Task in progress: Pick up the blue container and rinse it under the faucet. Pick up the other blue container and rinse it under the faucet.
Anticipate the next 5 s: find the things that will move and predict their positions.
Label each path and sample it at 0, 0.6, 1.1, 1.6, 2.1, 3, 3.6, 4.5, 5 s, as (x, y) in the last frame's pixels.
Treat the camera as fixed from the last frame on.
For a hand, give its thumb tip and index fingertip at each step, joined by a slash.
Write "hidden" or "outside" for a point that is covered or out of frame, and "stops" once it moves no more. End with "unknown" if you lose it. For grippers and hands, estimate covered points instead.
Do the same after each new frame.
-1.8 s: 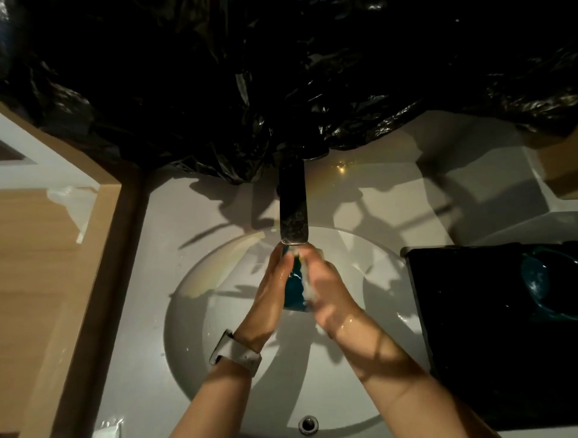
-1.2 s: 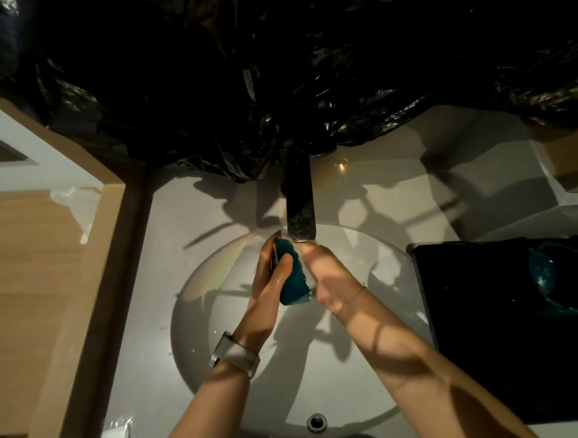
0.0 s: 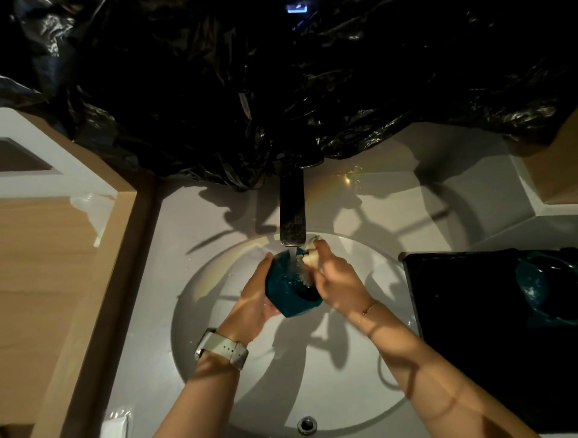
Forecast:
teal faceted ceramic container: (294, 283) (291, 283) (291, 278) (306, 279) (293, 282) (277, 272) (264, 288) (194, 210) (193, 213)
cream spotted cleaning cloth: (311, 258) (312, 266) (314, 262) (323, 251) (310, 274) (294, 277) (334, 318) (326, 304) (455, 343)
left hand: (270, 255)/(296, 259) (282, 259)/(282, 261) (290, 267)/(280, 255) (300, 299)/(292, 289) (282, 254)/(300, 264) (272, 266)/(288, 267) (271, 296)/(265, 300) (215, 233)/(201, 216) (365, 310)/(374, 306)
right hand: (315, 268)/(310, 240) (301, 267)/(309, 261) (310, 267)/(312, 258) (311, 253)/(310, 253) (295, 285)/(303, 267) (281, 290)/(284, 263) (329, 300)/(321, 306) (324, 280)/(313, 283) (466, 334)/(448, 321)

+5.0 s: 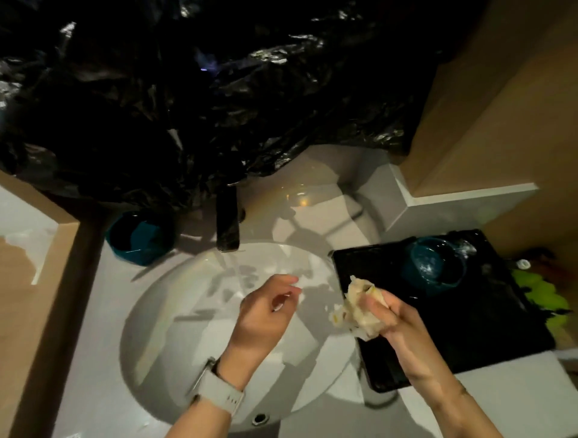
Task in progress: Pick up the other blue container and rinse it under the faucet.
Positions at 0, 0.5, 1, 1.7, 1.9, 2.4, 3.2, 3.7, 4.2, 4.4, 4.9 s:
teal faceted ceramic container: (434, 266) (434, 266) (413, 269) (219, 265) (225, 276) (230, 282) (211, 280) (238, 293) (238, 290) (236, 288) (237, 295)
cream spotted cleaning cloth: (359, 309) (399, 324) (393, 328) (286, 291) (276, 297) (275, 298) (300, 298) (246, 274) (242, 281) (236, 282) (232, 288)
left hand: (293, 297)/(300, 292) (434, 254)/(405, 254) (392, 258)/(382, 261) (216, 282)/(214, 269) (216, 285)/(214, 276) (218, 279)/(220, 270) (204, 268)/(202, 260) (226, 269)/(234, 273) (230, 266)/(234, 268) (225, 264)/(229, 265) (219, 271)/(227, 273)
right hand: (365, 300)/(352, 293) (403, 314)/(395, 306) (399, 318)/(390, 301) (286, 287)/(285, 273) (278, 293)/(275, 279) (278, 301)/(279, 291) (285, 300)/(305, 289) (242, 279)/(243, 269) (240, 278)/(238, 270) (235, 295)/(228, 291) (234, 298)/(228, 304)

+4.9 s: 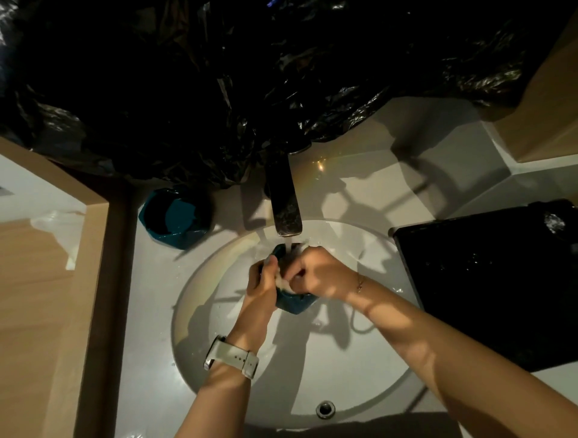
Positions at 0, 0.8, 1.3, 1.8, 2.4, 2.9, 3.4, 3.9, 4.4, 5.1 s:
teal faceted ceramic container: (294, 281) (290, 277) (288, 279) (280, 279) (281, 272) (273, 271) (282, 277) (285, 269) (283, 265) (285, 273)
cream spotted cleaning cloth: (289, 275) (286, 270) (285, 277) (331, 257) (313, 287) (302, 289) (314, 281) (313, 248) (313, 264) (307, 247)
left hand: (272, 255)/(278, 257) (274, 250)/(280, 252) (272, 254)/(276, 256) (261, 257)/(264, 258) (268, 252)/(267, 252) (260, 254)/(257, 252) (270, 262)/(264, 256) (278, 251)/(270, 243) (266, 243)/(269, 243) (273, 236)/(279, 244)
right hand: (293, 285)/(287, 292) (288, 269)/(281, 278) (285, 277)/(278, 277) (363, 226)/(350, 236) (307, 266)/(301, 275) (299, 276)/(298, 272) (301, 263)/(292, 285) (295, 245)/(302, 241) (301, 248)/(295, 259) (299, 241)/(296, 244)

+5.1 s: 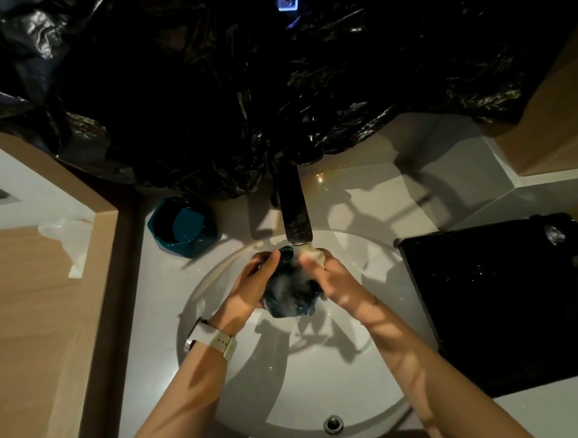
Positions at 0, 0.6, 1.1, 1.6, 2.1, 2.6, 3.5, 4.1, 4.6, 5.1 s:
teal faceted ceramic container: (292, 283) (297, 277) (294, 276) (295, 277) (312, 282) (304, 274) (284, 285) (288, 287) (289, 284) (282, 282)
cream spotted cleaning cloth: (313, 257) (327, 258) (322, 285) (328, 271) (345, 280) (338, 270) (293, 271) (295, 259) (302, 268) (309, 275)
left hand: (281, 245)/(287, 253) (294, 266)/(285, 262) (281, 258)/(280, 261) (295, 274)/(284, 265) (302, 299)/(296, 288) (292, 251)/(306, 255) (271, 262)/(292, 267) (268, 257)/(287, 270) (268, 253)/(283, 267) (259, 253)/(275, 263)
right hand: (306, 250)/(302, 254) (311, 249)/(311, 255) (312, 276)/(307, 279) (314, 261)/(307, 267) (311, 252)/(306, 262) (332, 258)/(332, 257) (290, 286)/(287, 269) (290, 261)/(279, 253) (299, 248)/(288, 253) (294, 252)/(288, 256)

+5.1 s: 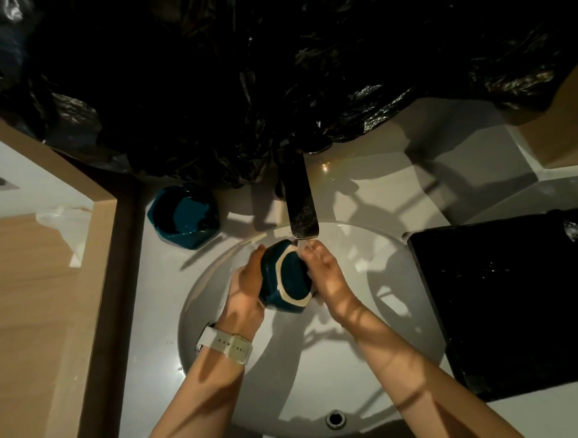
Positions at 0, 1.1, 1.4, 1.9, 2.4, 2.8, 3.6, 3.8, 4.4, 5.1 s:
teal faceted ceramic container: (286, 275) (293, 277) (293, 264) (292, 267) (294, 268) (291, 269) (289, 274) (297, 270) (294, 276) (293, 271)
cream spotted cleaning cloth: (313, 269) (320, 297) (328, 276) (329, 282) (327, 282) (326, 276) (317, 302) (323, 281) (310, 278) (307, 281)
left hand: (263, 245)/(279, 256) (284, 263)/(291, 261) (285, 239)/(293, 243) (291, 256)/(280, 251) (285, 256)/(286, 253) (281, 244)/(288, 247) (269, 250)/(287, 257) (275, 247)/(292, 259) (293, 251)/(300, 243) (274, 240)/(299, 250)
right hand: (299, 244)/(293, 249) (307, 263)/(299, 260) (307, 239)/(297, 242) (308, 255)/(299, 253) (312, 261)/(302, 261) (305, 243)/(297, 247) (304, 250)/(286, 253) (299, 251)/(291, 257) (303, 244)/(285, 254) (295, 257)/(288, 261)

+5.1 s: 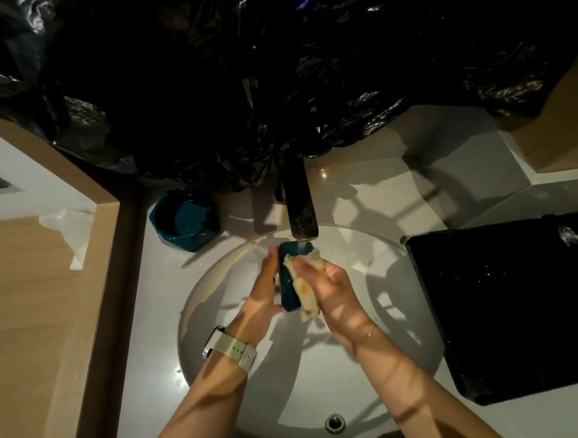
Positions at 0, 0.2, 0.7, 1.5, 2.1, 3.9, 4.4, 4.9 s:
teal faceted ceramic container: (293, 275) (295, 270) (291, 269) (283, 266) (295, 275) (297, 267) (306, 276) (296, 275)
cream spotted cleaning cloth: (306, 284) (305, 282) (301, 281) (292, 283) (300, 296) (331, 285) (333, 292) (332, 277)
left hand: (273, 243)/(298, 254) (283, 242)/(313, 253) (286, 237)/(312, 258) (270, 233)/(304, 255) (283, 250)/(311, 279) (289, 253)/(293, 245) (303, 299)/(303, 266) (273, 256)/(287, 257)
right hand: (294, 260)/(287, 264) (291, 260)/(287, 264) (289, 260)/(284, 263) (278, 261)/(277, 260) (288, 279)/(283, 279) (334, 250)/(319, 265) (313, 254)/(311, 275) (313, 256)/(314, 261)

